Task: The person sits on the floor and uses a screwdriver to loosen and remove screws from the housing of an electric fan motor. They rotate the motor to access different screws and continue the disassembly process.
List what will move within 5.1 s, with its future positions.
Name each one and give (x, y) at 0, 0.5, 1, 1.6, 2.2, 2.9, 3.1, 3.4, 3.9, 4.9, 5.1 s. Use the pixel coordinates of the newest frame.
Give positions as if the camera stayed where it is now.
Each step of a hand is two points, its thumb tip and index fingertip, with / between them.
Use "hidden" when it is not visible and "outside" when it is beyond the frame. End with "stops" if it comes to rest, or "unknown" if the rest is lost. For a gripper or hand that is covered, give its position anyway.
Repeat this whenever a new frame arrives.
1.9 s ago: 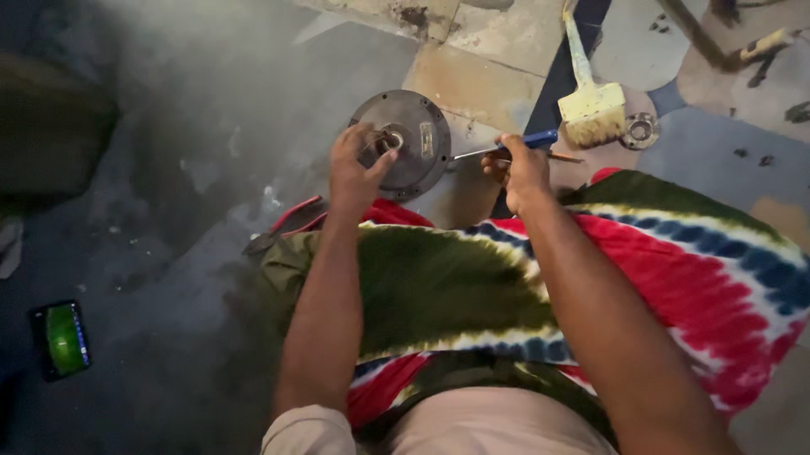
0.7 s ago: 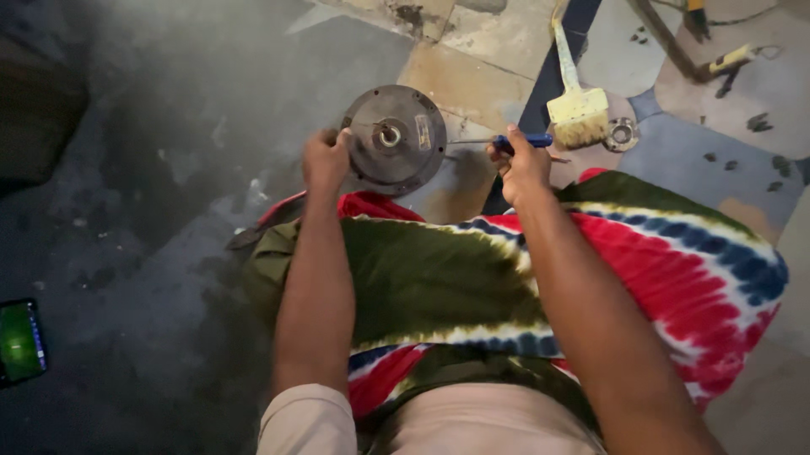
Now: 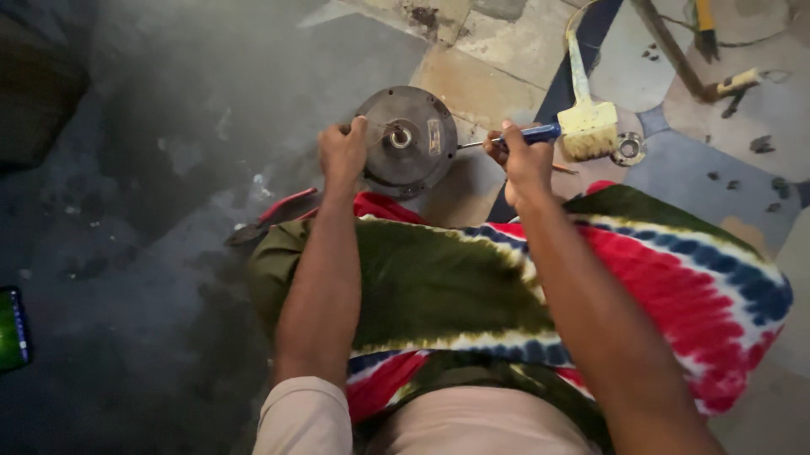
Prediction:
round gray metal fan motor: (404, 140) (403, 141) (404, 137) (402, 134) (403, 137) (405, 132) (405, 131) (406, 135) (405, 144) (408, 120) (407, 125)
blue-handled screwdriver: (510, 138) (510, 139) (511, 137) (510, 147) (513, 148) (512, 145) (511, 153) (514, 143) (539, 132) (476, 111) (468, 120)
left hand: (362, 118)/(352, 132) (359, 110)/(347, 120) (355, 109)/(350, 117) (359, 104)/(353, 111) (358, 107)/(346, 102) (355, 118)/(352, 129) (356, 118)/(353, 131) (357, 116)/(355, 128) (357, 127)/(351, 117) (355, 110)/(353, 102) (359, 112)/(359, 109)
right hand: (509, 123)/(517, 128) (511, 124)/(514, 126) (512, 122)/(508, 132) (511, 131)/(507, 137) (529, 137)/(537, 144) (524, 141)/(552, 135) (521, 144)/(548, 146) (523, 135)/(552, 126) (557, 116)/(598, 100) (464, 112)/(471, 106) (456, 120)/(465, 114)

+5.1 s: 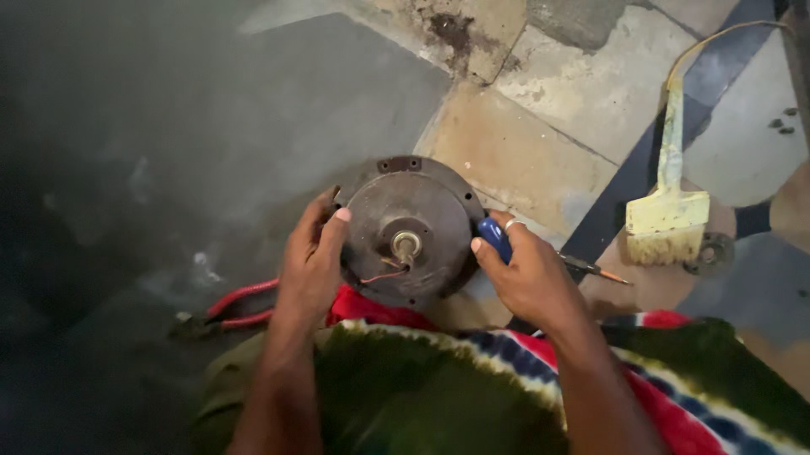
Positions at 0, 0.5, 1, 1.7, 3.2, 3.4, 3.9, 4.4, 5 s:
round gray metal fan motor: (408, 233) (417, 238) (424, 232) (402, 232) (411, 210) (403, 204) stops
blue-handled screwdriver: (494, 239) (502, 235) (514, 223) (494, 209) (472, 183) stops
left hand: (340, 214)/(344, 192) (348, 237)/(346, 202) (333, 249)/(347, 215) (324, 287)/(338, 254) (392, 293)/(376, 262) (379, 284)/(369, 253) (367, 278)/(363, 252) stops
right hand: (478, 242)/(491, 221) (491, 248)/(495, 226) (501, 238)/(511, 212) (470, 208)/(485, 205) (449, 181)/(454, 161) (447, 179)/(453, 161) (450, 183)/(461, 159) (448, 182)/(460, 158) (450, 181)/(467, 161)

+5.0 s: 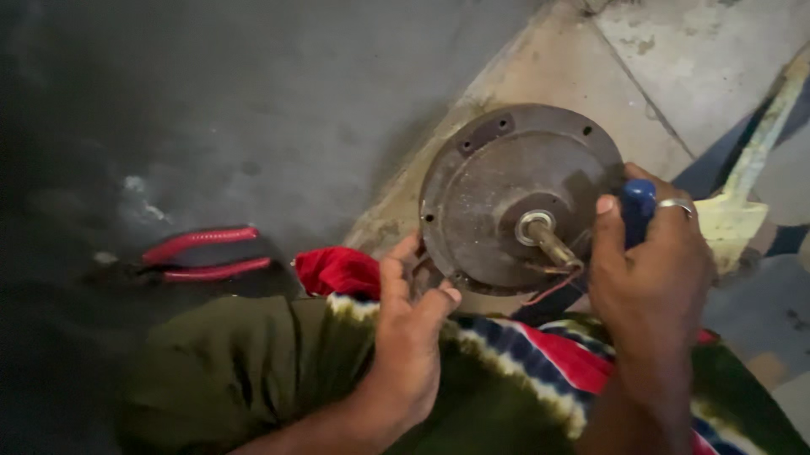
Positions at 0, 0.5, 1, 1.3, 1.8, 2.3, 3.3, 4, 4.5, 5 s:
round gray metal fan motor: (523, 200) (523, 208) (515, 204) (519, 215) (524, 234) (524, 224) (514, 204) (512, 201) (502, 197) (498, 195)
blue-handled screwdriver: (637, 211) (639, 218) (630, 211) (631, 223) (638, 243) (639, 219) (615, 176) (608, 165) (586, 138) (567, 113)
left hand: (447, 291)/(427, 235) (450, 291)/(431, 240) (448, 289)/(424, 232) (453, 292)/(430, 234) (423, 207)/(423, 156) (442, 205)/(445, 162) (421, 208)/(437, 198) (423, 221)/(434, 211) (432, 234)/(434, 217) (431, 258)/(427, 230)
right hand: (608, 199)/(635, 174) (606, 201)/(633, 172) (601, 201)/(628, 170) (604, 212)/(636, 174) (614, 237)/(649, 208) (618, 216)/(644, 191) (597, 173)/(618, 139) (591, 163)/(612, 126) (567, 145)/(584, 120) (556, 123)/(559, 104)

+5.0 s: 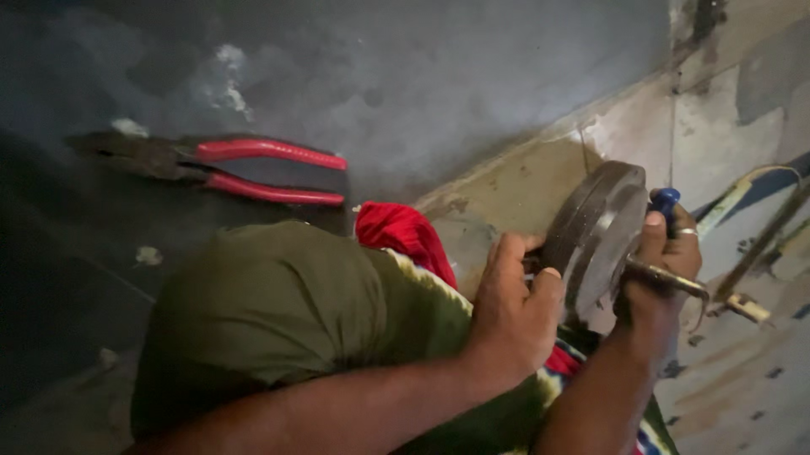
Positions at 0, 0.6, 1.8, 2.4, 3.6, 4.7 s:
round gray metal fan motor: (597, 246) (610, 239) (644, 234) (645, 229) (674, 252) (697, 263)
blue-handled screwdriver: (662, 210) (678, 199) (738, 306) (712, 300) outside outside
left hand: (547, 273)/(543, 246) (582, 278)/(563, 243) (660, 198)/(663, 173) (668, 207)/(675, 171) (667, 254)/(676, 195) (688, 327)/(759, 200)
right hand: (654, 213)/(654, 200) (673, 206)/(668, 192) (737, 304)/(737, 299) (712, 296)/(717, 291) outside outside

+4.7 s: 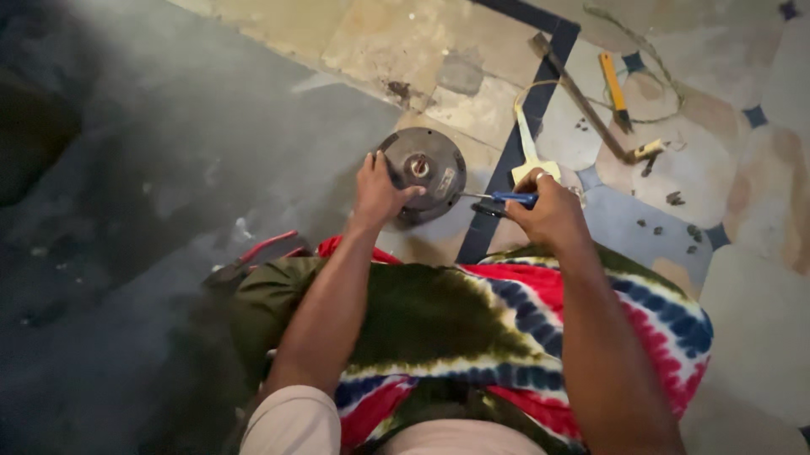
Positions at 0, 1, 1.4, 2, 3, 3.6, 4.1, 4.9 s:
blue-handled screwdriver: (502, 197) (514, 164) (490, 170) (454, 185) (496, 152) (515, 158) (519, 167) (505, 165)
left hand: (423, 194)/(374, 150) (363, 203)/(339, 173) (368, 205)/(349, 180) (369, 211)/(342, 152) (368, 178)/(349, 150) (364, 176)/(353, 163) (366, 180)/(354, 165) (369, 185)/(358, 172)
right hand: (507, 205)/(523, 192) (520, 167)/(530, 158) (492, 175)/(500, 162) (461, 197)/(463, 178) (516, 156)/(524, 146) (544, 160)/(546, 148) (558, 166)/(554, 152) (535, 147)/(540, 141)

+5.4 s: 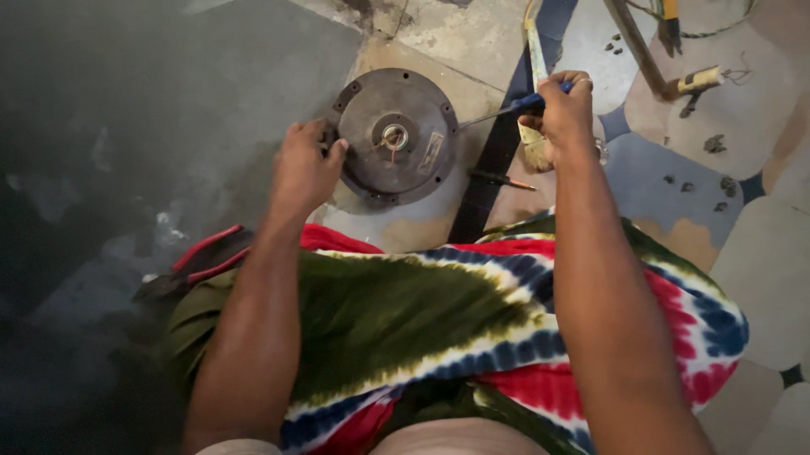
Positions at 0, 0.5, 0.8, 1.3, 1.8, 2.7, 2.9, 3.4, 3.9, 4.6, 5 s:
round gray metal fan motor: (394, 136) (390, 137) (391, 138) (392, 137) (392, 128) (391, 132) (392, 130) (390, 121) (385, 135) (392, 131) (395, 127)
blue-handled screwdriver: (516, 106) (512, 103) (508, 105) (513, 111) (504, 119) (511, 99) (525, 83) (529, 85) (523, 87) (513, 114) (535, 117)
left hand: (341, 143)/(324, 126) (339, 137)/(326, 126) (338, 138)/(324, 123) (338, 135)/(317, 106) (329, 123)/(321, 98) (327, 128)/(328, 99) (326, 129)/(325, 103) (333, 119)/(326, 92) (321, 144)/(312, 132) (321, 117)/(322, 94) (323, 114)/(323, 98)
right hand: (542, 78)/(556, 74) (534, 71)/(548, 70) (529, 75)/(541, 70) (534, 83)/(550, 77) (517, 86)/(531, 72) (542, 70)/(552, 65) (547, 61)/(570, 43) (551, 67)/(582, 45) (543, 66)/(569, 41) (533, 88)/(554, 69) (561, 95)/(586, 77)

